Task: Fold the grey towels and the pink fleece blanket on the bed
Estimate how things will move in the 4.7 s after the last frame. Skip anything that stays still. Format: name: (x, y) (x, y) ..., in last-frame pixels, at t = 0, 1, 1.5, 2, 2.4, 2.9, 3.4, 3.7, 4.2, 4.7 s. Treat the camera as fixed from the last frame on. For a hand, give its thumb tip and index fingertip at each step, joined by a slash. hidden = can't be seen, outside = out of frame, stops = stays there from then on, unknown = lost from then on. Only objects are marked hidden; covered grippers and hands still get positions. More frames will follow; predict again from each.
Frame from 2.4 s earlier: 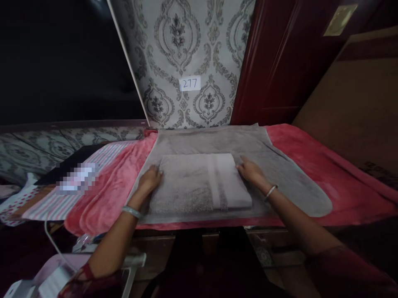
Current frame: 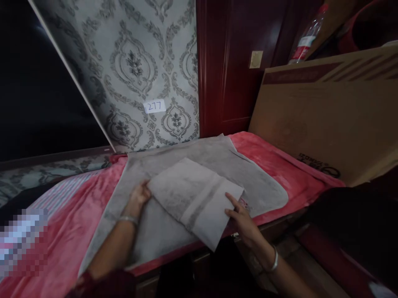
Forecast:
folded grey towel with woven band: (194, 199) (193, 198) (190, 194) (238, 187) outside outside outside outside outside outside
left hand: (148, 174)/(152, 169) (179, 202)/(173, 194) (179, 203)/(180, 192) (207, 180)/(208, 162) outside outside outside outside (251, 196)/(258, 180) (163, 207)/(163, 195)
right hand: (224, 206)/(224, 190) (210, 170)/(212, 174) (206, 174)/(202, 171) (291, 192)/(274, 167) unknown

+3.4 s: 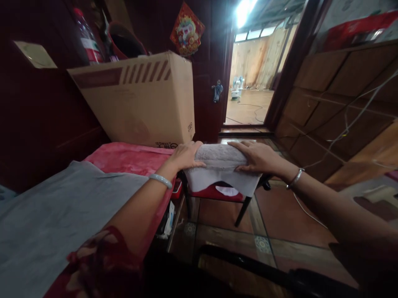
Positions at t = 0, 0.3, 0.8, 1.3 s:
folded grey towel with woven band: (221, 163) (220, 163) (219, 167) (234, 189)
left hand: (205, 165)/(204, 147) (201, 166)/(205, 140) (125, 232)/(125, 207) outside
right hand: (234, 167)/(228, 142) (237, 166)/(228, 143) (236, 168)/(228, 143) (165, 239)/(145, 220)

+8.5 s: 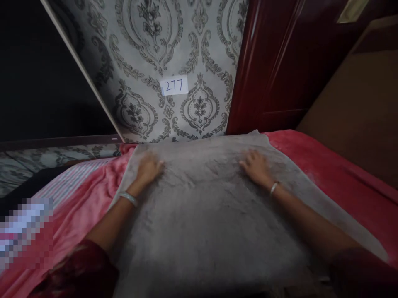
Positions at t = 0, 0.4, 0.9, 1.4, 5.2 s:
large grey towel with embroidered corner: (205, 203) (205, 203) (205, 203) (205, 203) (212, 177)
left hand: (160, 163)/(154, 155) (170, 182)/(168, 173) (121, 209)/(120, 199) (159, 245)/(155, 221) (156, 149)/(155, 147)
right hand: (241, 162)/(244, 153) (221, 181)/(220, 171) (307, 199)/(305, 193) (248, 230)/(243, 209) (251, 129)/(250, 130)

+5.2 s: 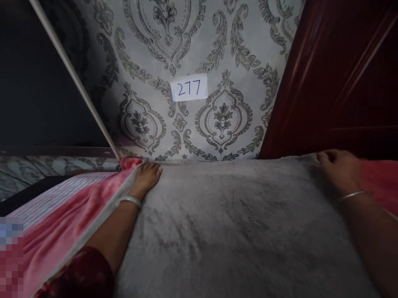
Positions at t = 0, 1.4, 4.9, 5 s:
large grey towel with embroidered corner: (236, 228) (230, 286) (221, 265) outside
left hand: (162, 169)/(161, 165) (178, 181)/(173, 173) unknown
right hand: (309, 153)/(306, 153) (344, 215)/(344, 206) outside (366, 226)/(363, 204)

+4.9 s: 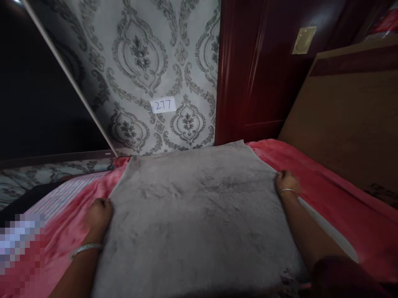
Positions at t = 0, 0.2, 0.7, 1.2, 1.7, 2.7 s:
right hand: (277, 173)/(278, 172) (249, 169)/(251, 161) (244, 171)/(242, 164) (252, 169)/(254, 165) (246, 202)/(244, 189) (299, 206)/(301, 199)

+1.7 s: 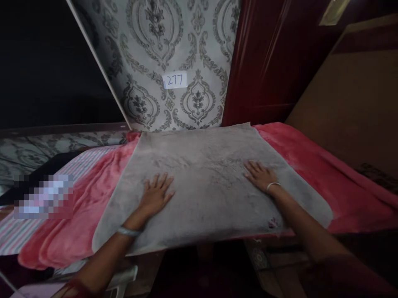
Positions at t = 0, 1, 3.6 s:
left hand: (171, 191)/(171, 178) (106, 197)/(105, 192) (147, 143)/(145, 140)
right hand: (245, 174)/(244, 164) (291, 179)/(294, 174) (232, 138)/(233, 134)

